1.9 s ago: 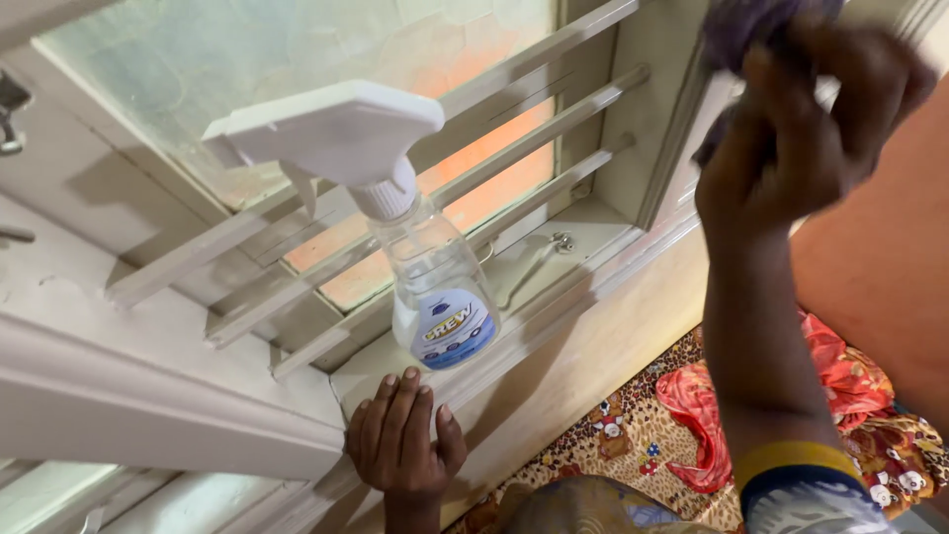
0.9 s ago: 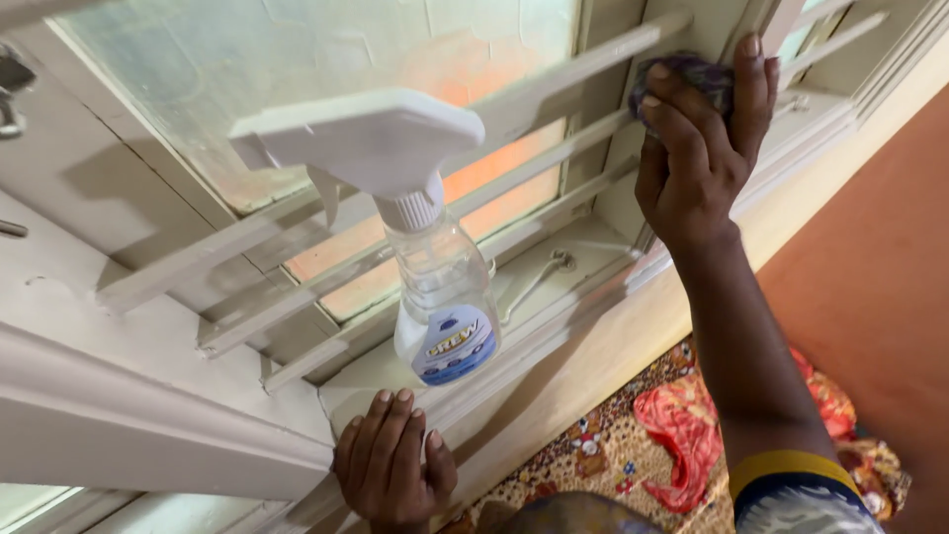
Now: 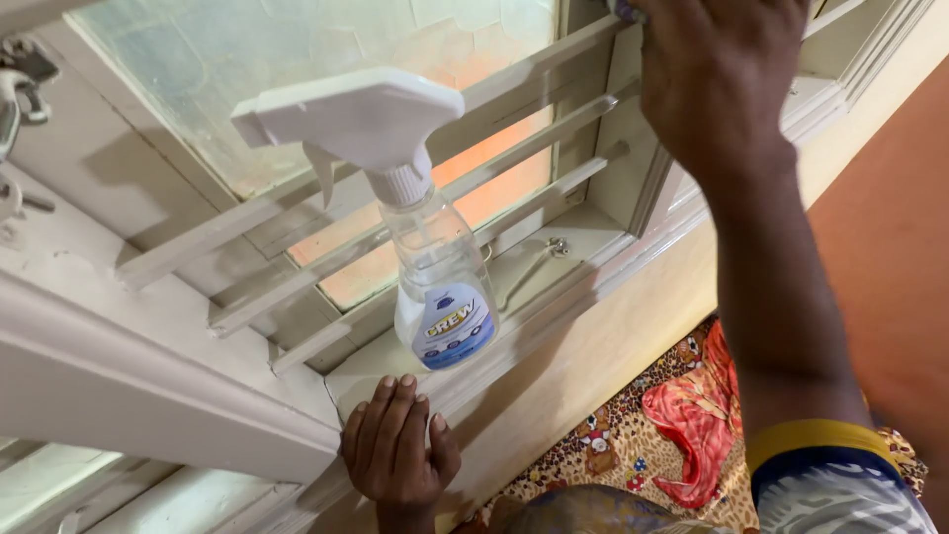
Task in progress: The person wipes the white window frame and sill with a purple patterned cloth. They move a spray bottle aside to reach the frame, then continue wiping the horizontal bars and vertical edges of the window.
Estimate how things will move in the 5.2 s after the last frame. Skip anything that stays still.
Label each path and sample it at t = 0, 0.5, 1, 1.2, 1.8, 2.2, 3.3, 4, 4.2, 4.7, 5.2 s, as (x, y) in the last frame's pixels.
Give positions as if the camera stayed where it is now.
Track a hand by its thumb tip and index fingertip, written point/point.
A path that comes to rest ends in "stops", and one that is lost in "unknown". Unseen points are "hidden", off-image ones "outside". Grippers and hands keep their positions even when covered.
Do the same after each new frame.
purple patterned cloth: (629, 9) (645, 76) (602, 101) (689, 59) (628, 75) (592, 91) (521, 56) (610, 101) (574, 142) (579, 168) (575, 173)
right hand: (689, 18)/outside (666, 103)/(651, 116) (640, 110)/(628, 106) (713, 77)/(723, 58) (645, 101)/(641, 93) (612, 109)/(599, 92) (562, 115)/(527, 86) (633, 145)/(608, 125) (601, 191)/(577, 170) (614, 204)/(590, 192) (610, 214)/(581, 208)

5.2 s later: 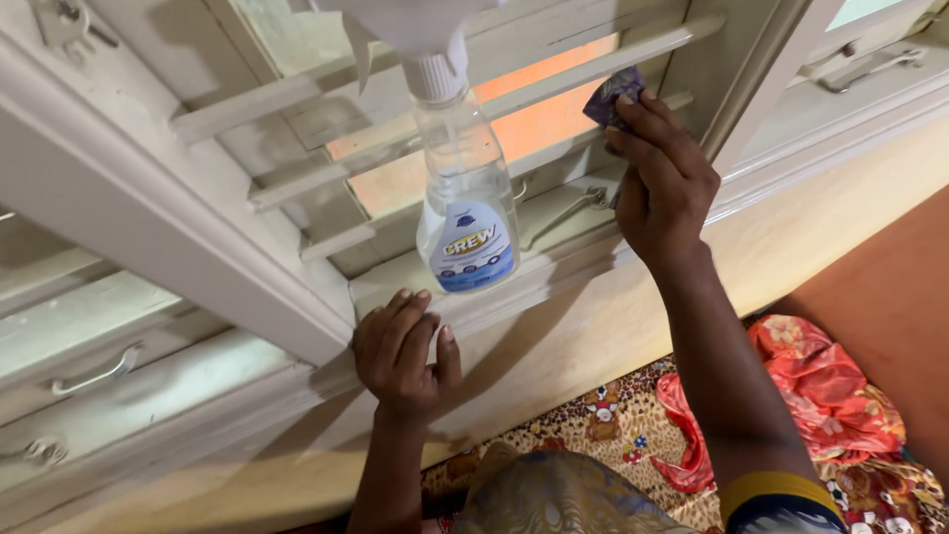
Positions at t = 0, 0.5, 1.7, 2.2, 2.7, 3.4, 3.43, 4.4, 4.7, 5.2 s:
purple patterned cloth: (614, 99) (678, 133) (496, 266) (529, 269) (556, 271) (708, 201) (704, 201) (684, 193) (668, 203) (651, 199)
clear spray bottle with white trigger: (457, 156) (457, 156) (455, 149) (446, 153) (558, 196) (727, 115) (722, 115) (695, 108) (686, 114) (675, 113)
left hand: (442, 324)/(435, 321) (431, 202)/(385, 171) (417, 196)/(380, 158) (415, 193)/(384, 153) (431, 199)/(392, 163) (439, 193)/(396, 157) (437, 194)/(396, 157) (434, 191)/(395, 155) (431, 190)/(388, 158) (430, 192)/(388, 159)
right hand: (644, 148)/(614, 138) (699, 131)/(690, 105) (442, 278)/(531, 162) (440, 279)/(529, 159) (495, 299)/(557, 202) (633, 217)/(716, 134) (630, 216)/(711, 135) (637, 200)/(732, 121) (606, 206)/(726, 125) (590, 208)/(709, 121)

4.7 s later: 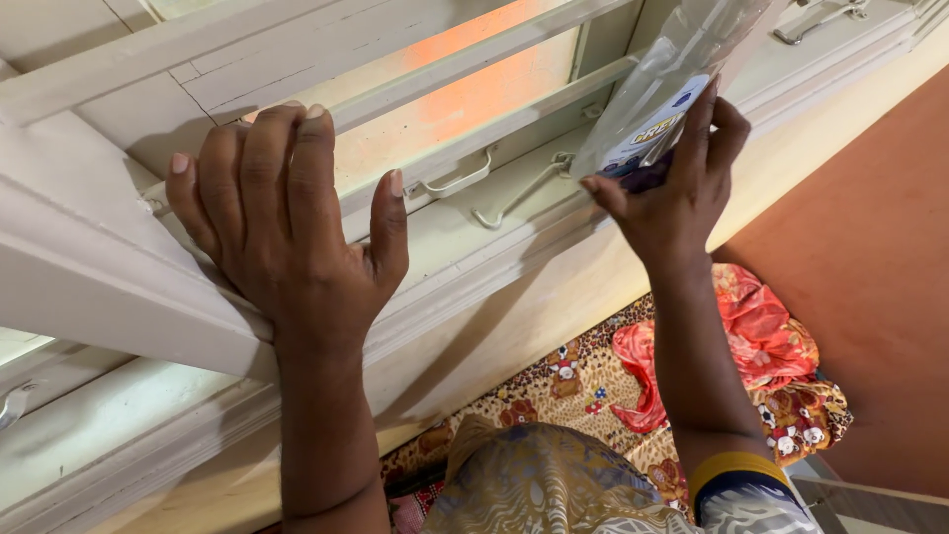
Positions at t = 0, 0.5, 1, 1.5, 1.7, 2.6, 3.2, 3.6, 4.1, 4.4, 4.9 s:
purple patterned cloth: (647, 177) (627, 172) (640, 205) (598, 333) hidden hidden hidden hidden hidden hidden hidden
clear spray bottle with white trigger: (675, 74) (661, 72) (671, 103) (625, 282) (595, 297) (471, 398) (529, 381) (625, 345) (668, 323) (615, 341) (482, 407)
left hand: (378, 172)/(317, 130) (377, 174)/(318, 131) (370, 179)/(309, 128) (650, 376)/(592, 279) (628, 337)/(570, 273) (486, 462)/(396, 383) (577, 440)/(503, 398) (693, 414)/(639, 348) (738, 368)/(690, 299) (667, 379)/(616, 319) (517, 449)/(430, 428)
right hand: (579, 180)/(712, 88) (560, 182)/(696, 84) (566, 211)/(694, 127) (557, 328)/(626, 266) (547, 335)/(582, 290) (443, 450)/(447, 401) (462, 429)/(455, 392) (540, 383)/(533, 331) (584, 368)/(609, 311) (566, 390)/(575, 346) (485, 447)/(468, 399)

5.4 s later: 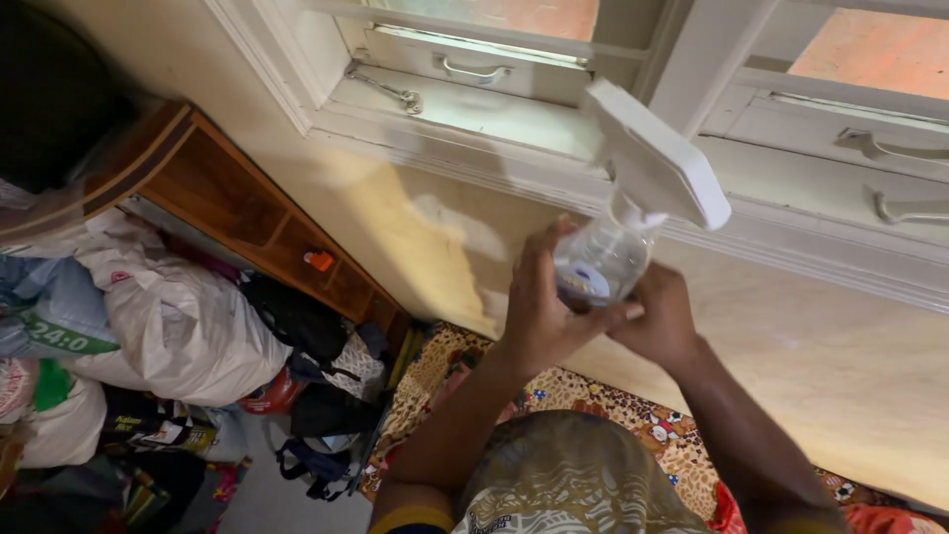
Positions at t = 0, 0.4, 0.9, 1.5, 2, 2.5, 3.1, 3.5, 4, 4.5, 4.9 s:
purple patterned cloth: hidden (623, 224) (652, 260) (693, 272) outside outside (798, 2) outside outside outside outside
clear spray bottle with white trigger: (615, 240) (485, 46) (494, 10) (480, 12) outside stops
left hand: (629, 308)/(561, 222) (541, 119)/(451, 56) (541, 80)/(445, 31) (547, 114)/(429, 46) (529, 128)/(425, 69) (772, 67)/outside outside outside outside outside outside
right hand: (595, 306)/(596, 265) (565, 227)/(601, 174) (615, 243)/(642, 210) (713, 268)/(751, 238) outside outside (801, 44)/(812, 15) outside outside outside outside

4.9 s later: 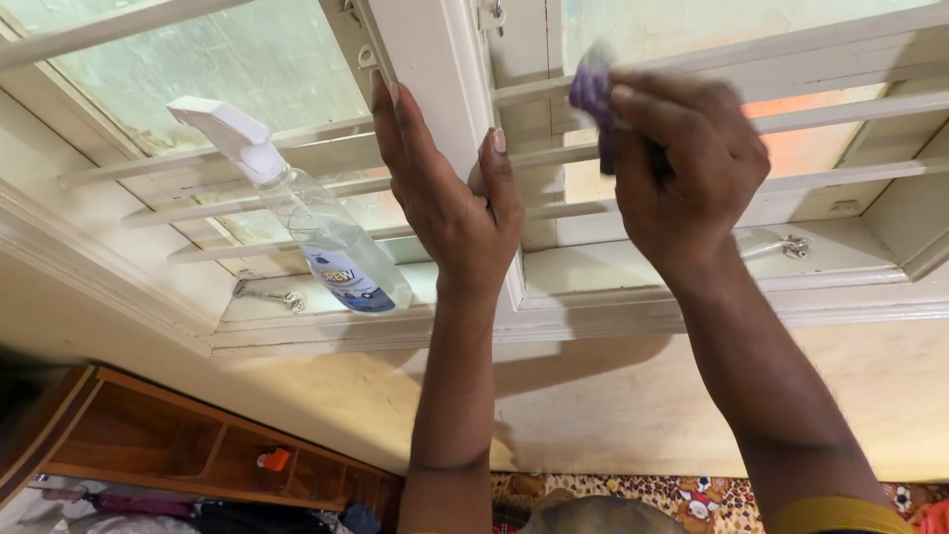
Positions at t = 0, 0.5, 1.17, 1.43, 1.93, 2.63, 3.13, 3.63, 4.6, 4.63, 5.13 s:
purple patterned cloth: (595, 98) (619, 63) (856, 32) (833, 28) (638, 40) (876, 63) (758, 40) (873, 38) (698, 61) (727, 58) outside
left hand: (493, 134)/(400, 102) (489, 137)/(401, 108) (666, 166)/(649, 124) (670, 162)/(645, 129) (669, 168)/(648, 128) (656, 190)/(625, 169) (682, 161)/(648, 144) (685, 157)/(649, 138) (676, 163)/(648, 137) (677, 161)/(649, 135) (685, 154)/(651, 137)
right hand: (605, 117)/(607, 104) (668, 91)/(628, 71) (896, 53)/(868, 25) (849, 58)/(824, 26) (664, 92)/(647, 37) (928, 98)/(887, 77) (786, 60)/(753, 33) (872, 64)/(853, 16) (726, 80)/(695, 69) (753, 84)/(724, 69) outside

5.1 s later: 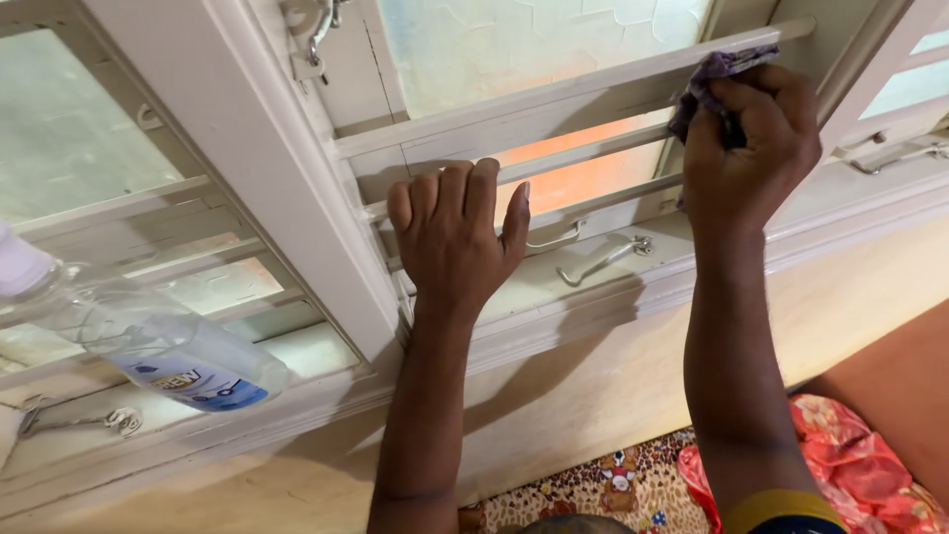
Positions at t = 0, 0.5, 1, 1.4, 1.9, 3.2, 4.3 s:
purple patterned cloth: (712, 89) (540, 70) (538, 68) (708, 90) (680, 27) (438, 68) (436, 92)
left hand: (522, 180)/(489, 170) (517, 191)/(479, 148) (496, 194)/(483, 142) (505, 198)/(484, 151) (512, 200)/(481, 152) (510, 198)/(478, 148) (511, 197)/(490, 157)
right hand: (713, 110)/(714, 91) (555, 120)/(541, 98) (574, 114)/(538, 97) (744, 109)/(733, 73) (688, 68)/(672, 23) (429, 58)/(432, 59) (462, 136)/(445, 102)

